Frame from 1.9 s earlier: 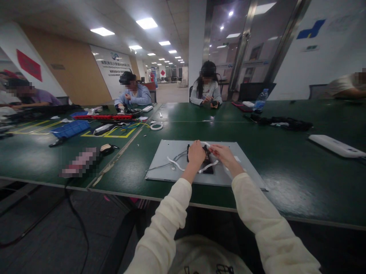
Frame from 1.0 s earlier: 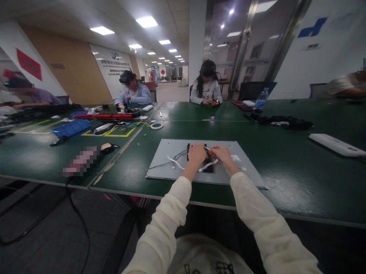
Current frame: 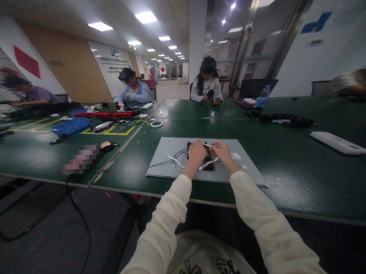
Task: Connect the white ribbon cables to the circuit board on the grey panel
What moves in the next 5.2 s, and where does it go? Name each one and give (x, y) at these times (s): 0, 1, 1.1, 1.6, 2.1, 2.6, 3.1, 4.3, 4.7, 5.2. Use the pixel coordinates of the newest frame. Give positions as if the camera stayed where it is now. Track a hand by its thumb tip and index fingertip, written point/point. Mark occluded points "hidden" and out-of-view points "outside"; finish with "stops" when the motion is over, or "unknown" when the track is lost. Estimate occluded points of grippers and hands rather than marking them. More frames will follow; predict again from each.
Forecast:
left hand: (202, 146)/(202, 144) (204, 148)/(203, 148) (203, 148)/(203, 148) (203, 148)/(203, 148) (204, 148)/(203, 148) (204, 147)/(203, 146) (176, 142)/(173, 141) (169, 152)/(167, 154) (168, 154)/(169, 155) (168, 147)/(170, 147)
right hand: (211, 147)/(211, 146) (211, 150)/(211, 148) (211, 150)/(211, 149) (213, 152)/(214, 150) (212, 152)/(214, 152) (213, 150)/(212, 150) (209, 147)/(207, 148) (194, 157)/(190, 155) (191, 164)/(185, 157) (191, 163)/(185, 156)

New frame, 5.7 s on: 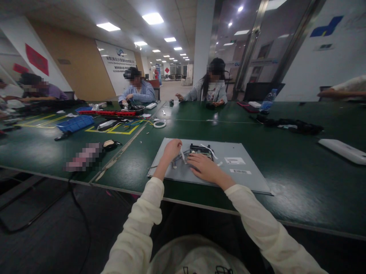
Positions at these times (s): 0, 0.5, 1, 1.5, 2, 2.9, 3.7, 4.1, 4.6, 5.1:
left hand: (179, 146)/(182, 146) (181, 146)/(185, 146) (183, 146)/(185, 146) (182, 148)/(185, 144) (184, 154)/(187, 151) (188, 163)/(187, 150) (189, 165)/(187, 149) (195, 156)/(197, 148) (214, 174)/(215, 163) (217, 178)/(217, 167)
right hand: (192, 170)/(186, 163) (188, 165)/(186, 166) (187, 163)/(185, 164) (185, 168)/(183, 165) (185, 169)/(182, 166) (220, 156)/(218, 151) (221, 162)/(220, 163) (223, 161)/(222, 162) (225, 164)/(223, 161) (220, 164)/(222, 163)

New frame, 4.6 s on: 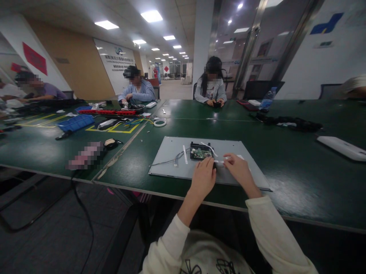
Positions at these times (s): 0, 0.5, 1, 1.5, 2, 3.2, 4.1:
left hand: (215, 170)/(216, 160) (218, 174)/(217, 164) (218, 174)/(215, 163) (216, 174)/(213, 164) (216, 174)/(211, 164) (200, 172)/(203, 162) (204, 170)/(208, 166)
right hand: (226, 161)/(223, 158) (220, 161)/(222, 160) (220, 162)/(223, 157) (224, 163)/(225, 157) (226, 163)/(225, 157) (209, 176)/(204, 161) (209, 177)/(203, 163)

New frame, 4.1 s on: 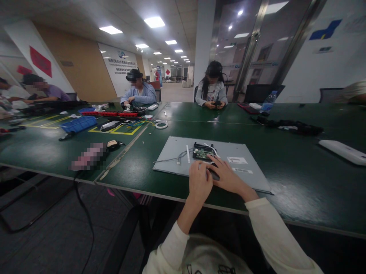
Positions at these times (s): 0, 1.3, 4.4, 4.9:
grey flat panel: (210, 161) (267, 159) (289, 155) (289, 155)
circuit board in black frame with wires: (205, 153) (257, 148) hidden hidden
long white ribbon strip: (188, 154) (240, 141) hidden hidden
curved white ribbon strip: (213, 148) (271, 152) hidden hidden
right hand: (210, 179)/(204, 166) (240, 156)/(247, 152) unknown

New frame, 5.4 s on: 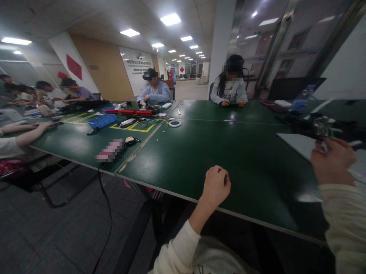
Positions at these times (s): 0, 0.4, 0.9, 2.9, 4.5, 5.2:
circuit board in black frame with wires: hidden (230, 148) (223, 154) stops
long white ribbon strip: hidden (210, 144) (199, 150) hidden (222, 178) (223, 178)
curved white ribbon strip: hidden (244, 143) (233, 150) stops
left hand: (229, 180)/(231, 178) (227, 178)/(230, 177) (226, 177)/(229, 177) (228, 179)/(230, 179) (228, 180)/(227, 166) (229, 181)/(228, 169)

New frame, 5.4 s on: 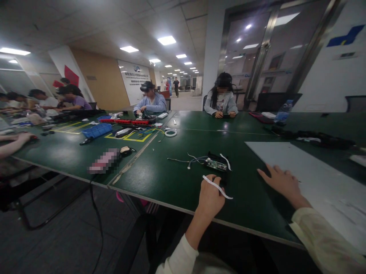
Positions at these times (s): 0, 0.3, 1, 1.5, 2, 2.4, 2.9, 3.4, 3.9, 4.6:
grey flat panel: (308, 176) (284, 177) (275, 176) (275, 176) (275, 176) (275, 176) (275, 176) (275, 176) (275, 176) (254, 181)
circuit board in black frame with wires: (217, 164) (217, 164) (215, 163) (214, 163) (211, 156) (208, 156) (209, 149) (205, 150) stops
long white ribbon strip: (218, 187) (218, 187) (217, 186) (210, 178) (188, 150) (192, 153) (189, 143) stops
curved white ribbon strip: (226, 161) (226, 161) (225, 159) (223, 157) (218, 154) (214, 151) (221, 145) (217, 146) stops
left hand: (223, 190)/(223, 179) (222, 189)/(223, 180) (222, 188)/(224, 180) (217, 177)/(221, 174) (197, 147)/(198, 157) (207, 153)/(205, 153) (200, 149)/(198, 147) stops
right hand: (259, 171)/(266, 167) (240, 174)/(245, 167) (216, 168)/(215, 158) (212, 168)/(210, 162) (211, 160)/(211, 154) (208, 160)/(207, 151) (218, 152)/(218, 151) (230, 149)/(227, 151) (231, 158)/(237, 155) (207, 173)/(209, 164)

